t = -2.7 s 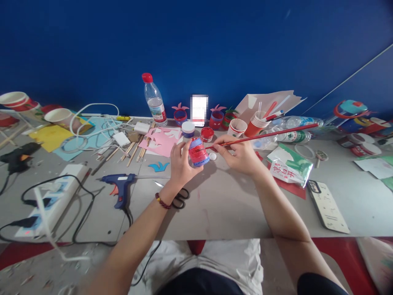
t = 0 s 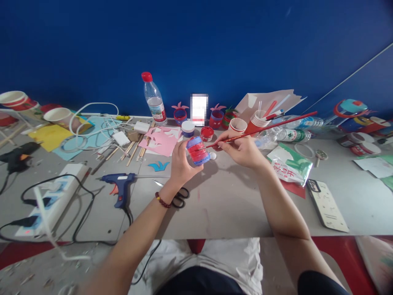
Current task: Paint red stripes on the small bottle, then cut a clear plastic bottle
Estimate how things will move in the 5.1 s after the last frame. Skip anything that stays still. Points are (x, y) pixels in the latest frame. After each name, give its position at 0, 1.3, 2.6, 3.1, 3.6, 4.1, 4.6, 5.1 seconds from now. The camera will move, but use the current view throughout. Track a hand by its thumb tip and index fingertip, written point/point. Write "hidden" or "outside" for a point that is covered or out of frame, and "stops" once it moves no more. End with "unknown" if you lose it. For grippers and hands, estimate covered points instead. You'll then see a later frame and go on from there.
long red paintbrush: (259, 130) (260, 126) (265, 122) (264, 131) (260, 129) (266, 123) (270, 128) (267, 129)
right hand: (218, 143)/(216, 145) (220, 136)/(221, 142) (227, 132)/(230, 136) (220, 141)/(219, 147) (218, 141)/(217, 147) (225, 134)/(225, 141) (222, 140)/(220, 146) (219, 142)/(220, 150)

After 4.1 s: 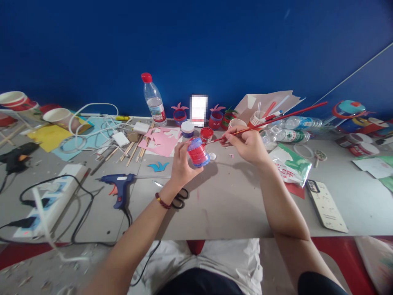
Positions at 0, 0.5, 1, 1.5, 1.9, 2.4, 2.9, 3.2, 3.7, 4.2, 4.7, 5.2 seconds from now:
long red paintbrush: (265, 124) (268, 129) (265, 129) (266, 123) (272, 125) (270, 131) (267, 123) (266, 126) (272, 132) (269, 127) (268, 133) (270, 133)
right hand: (224, 135)/(224, 141) (221, 140)/(220, 146) (219, 142)/(219, 150) (226, 136)/(226, 143) (226, 138)/(226, 145) (221, 146)/(218, 152) (225, 137)/(225, 144) (224, 137)/(225, 144) (220, 145)/(218, 152) (224, 139)/(223, 146) (222, 143)/(221, 150) (219, 148)/(217, 154)

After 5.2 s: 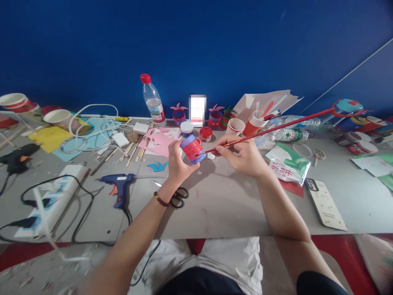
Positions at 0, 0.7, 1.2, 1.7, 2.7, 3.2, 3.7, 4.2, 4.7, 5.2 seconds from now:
long red paintbrush: (266, 132) (267, 126) (257, 131) (259, 130) (264, 126) (253, 128) (259, 125) (258, 125) (262, 123) (256, 125)
right hand: (217, 147)/(215, 153) (221, 141)/(222, 149) (214, 146)/(213, 153) (217, 144)/(216, 151) (221, 139)/(220, 145) (214, 144)/(215, 150) (218, 140)/(221, 147) (220, 139)/(220, 144) (223, 137)/(223, 143) (217, 139)/(219, 146)

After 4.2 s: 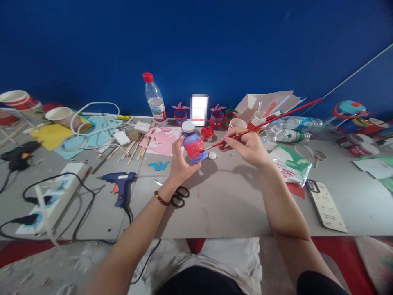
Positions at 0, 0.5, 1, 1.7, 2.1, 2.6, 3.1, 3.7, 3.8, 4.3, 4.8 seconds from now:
long red paintbrush: (262, 125) (266, 123) (260, 125) (261, 126) (262, 125) (257, 127) (262, 123) (258, 124) (261, 123) (254, 128) (241, 139)
left hand: (197, 161)/(185, 139) (197, 160)/(184, 139) (197, 160)/(185, 139) (198, 161)/(188, 139) (199, 161)/(188, 139) (200, 162)/(192, 141) (198, 163)/(191, 141) (200, 162)/(191, 140) (199, 162)/(189, 138) (205, 163)/(187, 136) (204, 164)/(190, 137)
right hand: (223, 139)/(223, 144) (226, 136)/(226, 143) (221, 139)/(222, 145) (225, 136)/(223, 141) (222, 135)/(222, 141) (221, 136)/(220, 141) (225, 133)/(228, 138) (223, 134)/(224, 139) (224, 133)/(227, 138) (217, 139)/(217, 145) (210, 148)/(206, 151)

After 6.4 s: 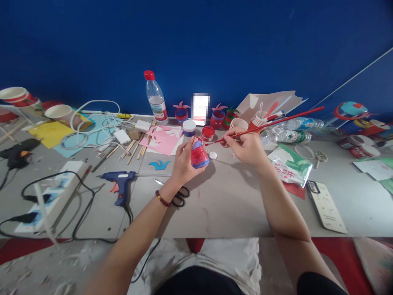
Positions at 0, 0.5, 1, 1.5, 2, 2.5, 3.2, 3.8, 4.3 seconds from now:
long red paintbrush: (263, 127) (252, 137) (261, 127) (250, 135) (262, 127) (249, 135) (252, 133) (257, 130) (245, 138)
right hand: (223, 137)/(224, 143) (212, 148)/(210, 152) (222, 137)/(223, 143) (212, 148)/(210, 151) (223, 139)/(225, 145) (213, 148)/(211, 153) (214, 147)/(213, 152) (220, 142)/(221, 150) (211, 151)/(209, 156)

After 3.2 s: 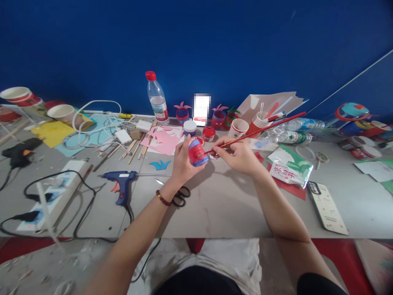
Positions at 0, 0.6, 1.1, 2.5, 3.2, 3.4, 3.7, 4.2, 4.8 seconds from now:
long red paintbrush: (253, 134) (258, 130) (245, 138) (253, 135) (244, 149) (246, 147) (257, 142) (247, 147) (266, 136)
right hand: (215, 147)/(214, 152) (221, 142)/(222, 150) (212, 152)/(209, 156) (218, 146)/(216, 152) (205, 154)/(202, 155) (207, 154)/(203, 156) (216, 148)/(214, 150) (208, 153)/(204, 155) (220, 143)/(219, 147)

